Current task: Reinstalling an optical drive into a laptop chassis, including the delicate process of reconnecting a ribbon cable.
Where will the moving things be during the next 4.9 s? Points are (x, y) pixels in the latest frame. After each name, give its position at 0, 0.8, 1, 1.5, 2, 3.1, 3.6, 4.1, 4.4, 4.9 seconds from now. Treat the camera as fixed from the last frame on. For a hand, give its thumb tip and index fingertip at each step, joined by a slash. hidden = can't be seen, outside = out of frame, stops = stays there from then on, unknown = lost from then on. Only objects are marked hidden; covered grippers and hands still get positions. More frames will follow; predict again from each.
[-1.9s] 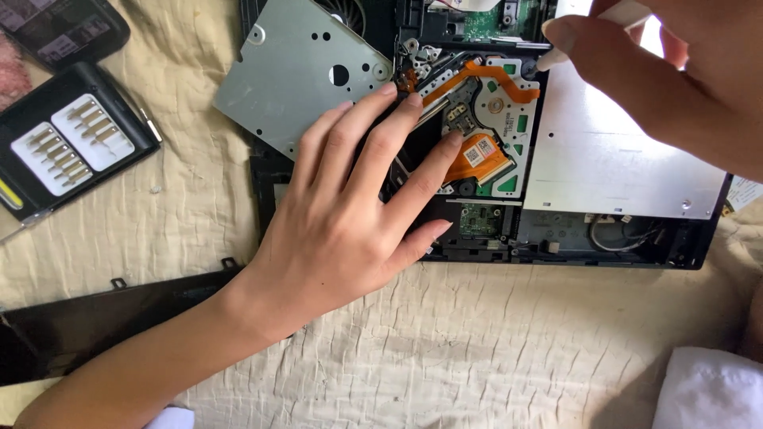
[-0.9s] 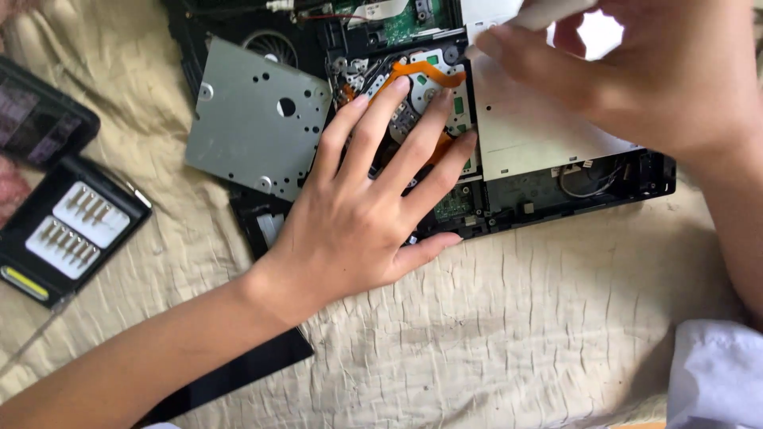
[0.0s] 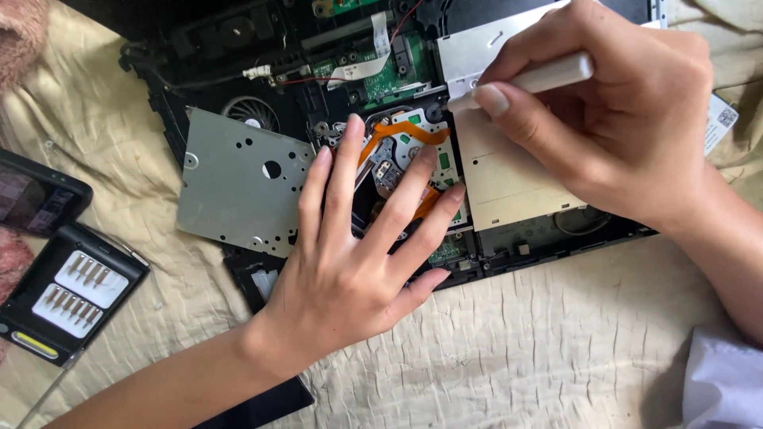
white precision screwdriver: (525, 82) (456, 144) (428, 138) (377, 109) (396, 99) hidden hidden (384, 133) (378, 135) hidden
left hand: (454, 271)/(455, 193) (462, 198)/(457, 116) (460, 173)/(472, 129) (421, 118)/(367, 103) (388, 102)/(357, 88) (433, 104)/(430, 93) (404, 88)/(406, 93) (384, 93)/(365, 114) (379, 95)/(352, 113) (412, 101)/(346, 102)
right hand: (480, 84)/(508, 86) (426, 132)/(455, 143) (420, 130)/(470, 120) (581, 173)/(614, 112) (596, 198)/(600, 122) (617, 193)/(605, 137) stops

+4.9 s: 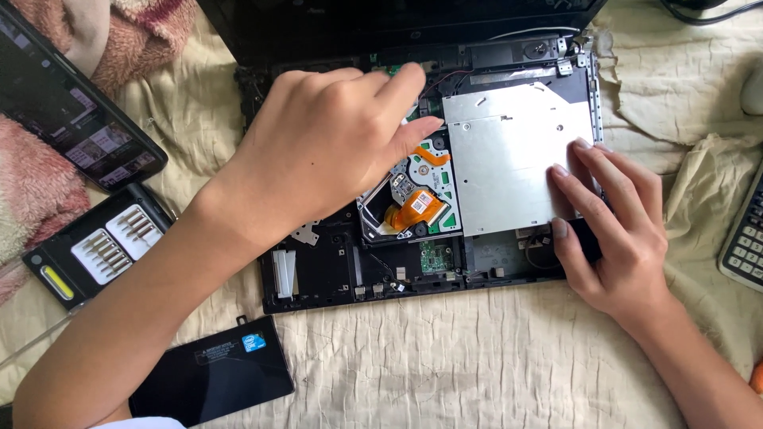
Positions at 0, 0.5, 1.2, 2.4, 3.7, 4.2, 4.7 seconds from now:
left hand: (431, 125)/(390, 113) (408, 104)/(413, 96) (411, 104)/(409, 114) (443, 113)/(430, 128) (414, 138)/(433, 131) (434, 133)/(447, 119) (423, 127)/(444, 115)

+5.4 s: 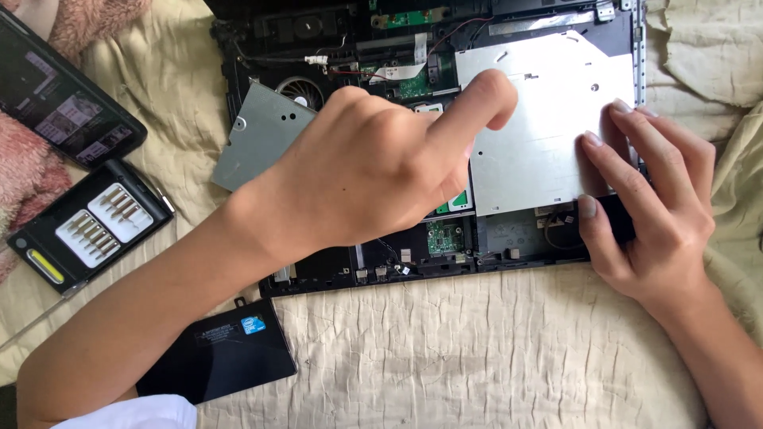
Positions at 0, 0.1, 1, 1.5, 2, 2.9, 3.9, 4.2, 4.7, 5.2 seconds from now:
left hand: (433, 126)/(480, 123) (430, 120)/(478, 118) (421, 116)/(490, 118) (431, 128)/(475, 111) (431, 135)/(441, 142) (479, 145)/(490, 107) (440, 128)/(465, 139) (466, 130)/(457, 166) (448, 166)/(447, 204) (446, 164)/(447, 203)

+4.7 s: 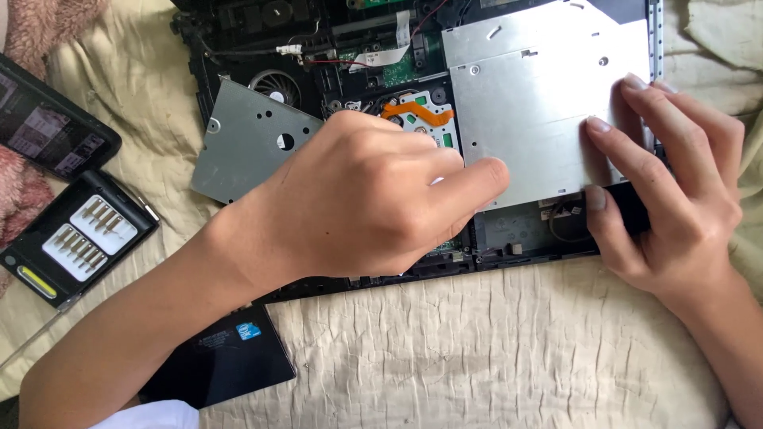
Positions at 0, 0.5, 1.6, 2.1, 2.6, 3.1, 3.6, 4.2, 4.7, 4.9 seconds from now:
white precision screwdriver: (438, 181) hidden hidden hidden hidden (467, 201) hidden hidden hidden (465, 204)
left hand: (434, 159)/(435, 202) (433, 157)/(435, 200) (505, 193)/(414, 206) (438, 158)/(528, 148) (457, 200)/(533, 184) (437, 199)/(499, 184) (463, 198)/(474, 194) (485, 214)/(471, 194) (503, 243)/(480, 203) (443, 193)/(482, 203)

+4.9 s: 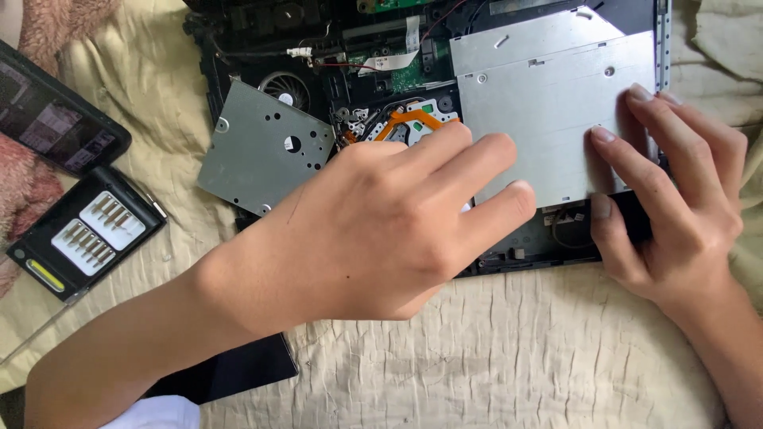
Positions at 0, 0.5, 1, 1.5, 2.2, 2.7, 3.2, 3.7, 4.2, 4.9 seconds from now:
left hand: (445, 195)/(483, 205) (463, 202)/(524, 197) (479, 182)/(520, 197) (459, 217)/(524, 198) (443, 192)/(500, 195) (476, 217)/(481, 201) (479, 209)/(473, 201) (433, 162)/(488, 191) (428, 168)/(491, 195) (451, 193)/(483, 194)

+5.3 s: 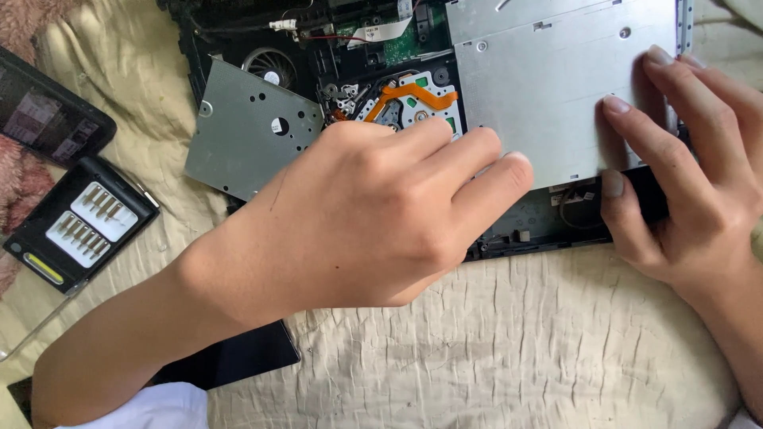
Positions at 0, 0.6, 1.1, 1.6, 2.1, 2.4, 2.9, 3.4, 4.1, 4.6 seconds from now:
left hand: (442, 171)/(473, 186) (387, 158)/(445, 186) (386, 164)/(451, 185) (391, 163)/(447, 188) (489, 199)/(449, 177) (443, 185)/(411, 209) (399, 146)/(434, 196) (425, 157)/(482, 167) (391, 160)/(425, 193) (410, 153)/(403, 217)

